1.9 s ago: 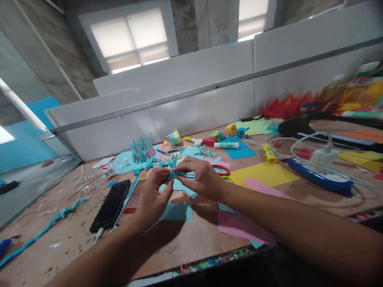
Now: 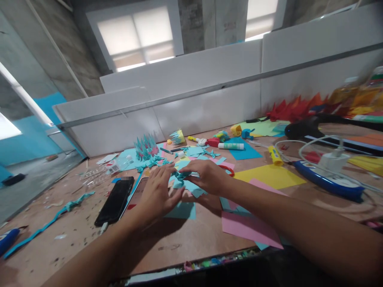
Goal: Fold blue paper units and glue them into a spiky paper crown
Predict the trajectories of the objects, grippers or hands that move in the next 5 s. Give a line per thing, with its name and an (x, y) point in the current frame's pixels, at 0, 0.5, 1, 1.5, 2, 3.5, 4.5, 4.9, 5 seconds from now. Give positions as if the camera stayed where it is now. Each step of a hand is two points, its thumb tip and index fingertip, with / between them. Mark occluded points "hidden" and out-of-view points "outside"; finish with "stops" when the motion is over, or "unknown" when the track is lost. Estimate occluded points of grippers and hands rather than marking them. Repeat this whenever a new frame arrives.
left hand: (181, 188)/(180, 173) (179, 178)/(174, 166) (176, 175)/(170, 160) (176, 175)/(173, 164) (177, 177)/(173, 162) (177, 176)/(173, 163) (177, 175)/(171, 161) (176, 192)/(186, 173) (178, 188)/(184, 178)
right hand: (184, 178)/(177, 173) (184, 182)/(176, 172) (184, 174)/(181, 175) (183, 176)/(178, 176) (183, 176)/(184, 175) (185, 170)/(184, 172) (184, 174)/(186, 175) (188, 173)/(188, 175) (189, 174)/(189, 177)

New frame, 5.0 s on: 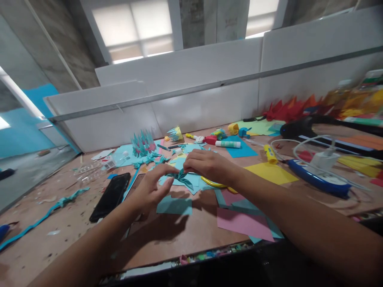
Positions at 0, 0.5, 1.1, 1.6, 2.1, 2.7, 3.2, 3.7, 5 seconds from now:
light blue folded paper unit: (181, 175) (174, 169) (174, 165) (174, 164) (175, 165) (176, 165) (178, 171) (182, 173) (176, 168)
left hand: (175, 184)/(181, 175) (171, 167)/(169, 168) (171, 169)/(168, 166) (173, 171)/(172, 167) (173, 171)/(172, 170) (172, 170)/(172, 169) (174, 174)/(177, 172) (180, 176)/(183, 172) (169, 174)/(174, 164)
right hand: (186, 170)/(186, 173) (180, 173)/(176, 159) (183, 165)/(179, 164) (185, 167)/(178, 167) (183, 171)/(178, 171) (183, 167)/(180, 172) (182, 175)/(188, 181) (185, 175)/(181, 173) (178, 177)/(175, 163)

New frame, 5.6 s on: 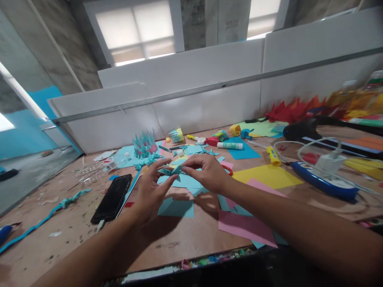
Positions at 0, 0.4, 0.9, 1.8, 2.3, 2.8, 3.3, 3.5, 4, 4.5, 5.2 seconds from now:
light blue folded paper unit: (175, 167) (171, 171) (168, 167) (177, 175) (177, 180) (178, 179) (178, 179) (179, 177) (179, 180) (178, 178) (177, 175)
green and white glue tube: (230, 146) (230, 146) (230, 146) (192, 166) (190, 171) (189, 169) (189, 171) (189, 168) (189, 172) (190, 170) (193, 164)
left hand: (177, 175)/(171, 161) (173, 169)/(166, 155) (168, 162)/(165, 160) (179, 171)/(177, 172) (175, 177)/(180, 178) (173, 179)/(177, 179) (174, 176)/(178, 176) (174, 177)/(177, 176) (176, 176)/(178, 176) (172, 178)/(173, 182) (173, 177)/(177, 176)
right hand: (182, 169)/(180, 170) (181, 179)/(180, 180) (203, 154)/(204, 154) (195, 173)/(190, 163) (189, 178)/(186, 169) (187, 174)/(186, 166) (187, 178)/(185, 168) (187, 175)/(186, 165) (189, 178)/(185, 169) (189, 176)/(185, 168) (193, 171)/(189, 162)

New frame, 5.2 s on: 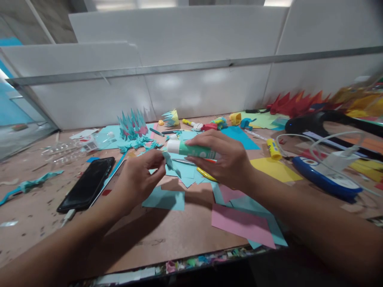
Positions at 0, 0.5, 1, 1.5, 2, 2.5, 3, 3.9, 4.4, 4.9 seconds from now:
light blue folded paper unit: (168, 162) (173, 168) (173, 168) (177, 168) (176, 162) (179, 162) (173, 165) (177, 170) (176, 166) (177, 166)
green and white glue tube: (191, 149) (185, 159) (187, 160) (207, 145) (206, 143) (206, 139) stops
left hand: (164, 164)/(168, 163) (173, 163)/(174, 164) (168, 164)/(164, 174) (178, 166)/(181, 167) (173, 161)/(174, 160) (174, 168)/(178, 163) (174, 163)/(162, 140) (177, 167)/(168, 144) (176, 167)/(167, 142) (177, 169)/(167, 140)
right hand: (191, 158)/(186, 147) (186, 165)/(179, 161) (186, 165)/(179, 162) (200, 148)/(202, 141) (188, 169)/(183, 162) (185, 171)/(178, 154) (186, 168)/(181, 159) (185, 170)/(183, 168) (187, 166)/(184, 166) (190, 163)/(188, 167)

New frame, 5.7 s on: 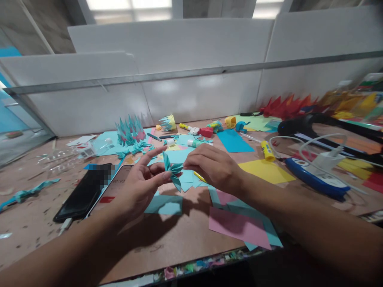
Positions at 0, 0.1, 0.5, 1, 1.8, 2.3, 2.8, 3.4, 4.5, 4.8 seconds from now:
light blue folded paper unit: (173, 170) (173, 169) (171, 167) (175, 172) (174, 171) (176, 173) (176, 167) (178, 171) (181, 175) (179, 175)
left hand: (172, 172)/(164, 148) (172, 172)/(164, 150) (169, 169)/(160, 147) (175, 176)/(167, 150) (172, 172)/(164, 149) (174, 173)/(168, 148) (164, 180)/(177, 165) (163, 191)/(180, 168) (175, 184)/(186, 174) (172, 183)/(182, 173)
right hand: (188, 167)/(186, 170) (191, 166)/(188, 171) (187, 164)/(187, 166) (182, 171)/(183, 172) (183, 172)/(185, 170) (186, 176)/(190, 173) (181, 170)/(180, 165) (186, 176)/(184, 177) (185, 173)/(182, 174) (184, 175)/(181, 174)

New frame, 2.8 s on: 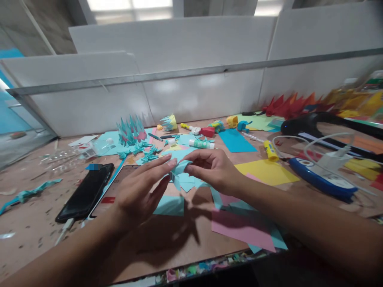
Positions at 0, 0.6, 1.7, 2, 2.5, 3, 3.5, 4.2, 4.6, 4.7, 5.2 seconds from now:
light blue folded paper unit: (178, 167) (180, 172) (183, 176) (181, 175) (180, 174) (180, 175) (180, 178) (181, 176) (182, 177) (182, 177) (181, 174)
left hand: (166, 181)/(179, 166) (165, 192)/(183, 169) (177, 185)/(188, 175) (174, 184)/(184, 174) (172, 181)/(182, 174) (177, 183)/(183, 184) (174, 183)/(184, 180) (170, 182)/(184, 175) (172, 183)/(184, 177) (172, 183)/(184, 178) (173, 186)/(184, 168)
right hand: (184, 171)/(182, 166) (189, 177)/(187, 178) (187, 174)/(184, 175) (187, 176)/(183, 175) (189, 176)/(184, 164) (185, 179)/(184, 180) (185, 182)/(184, 175) (190, 182)/(184, 179) (191, 180)/(183, 180) (189, 179)/(182, 179) (187, 174)/(183, 172)

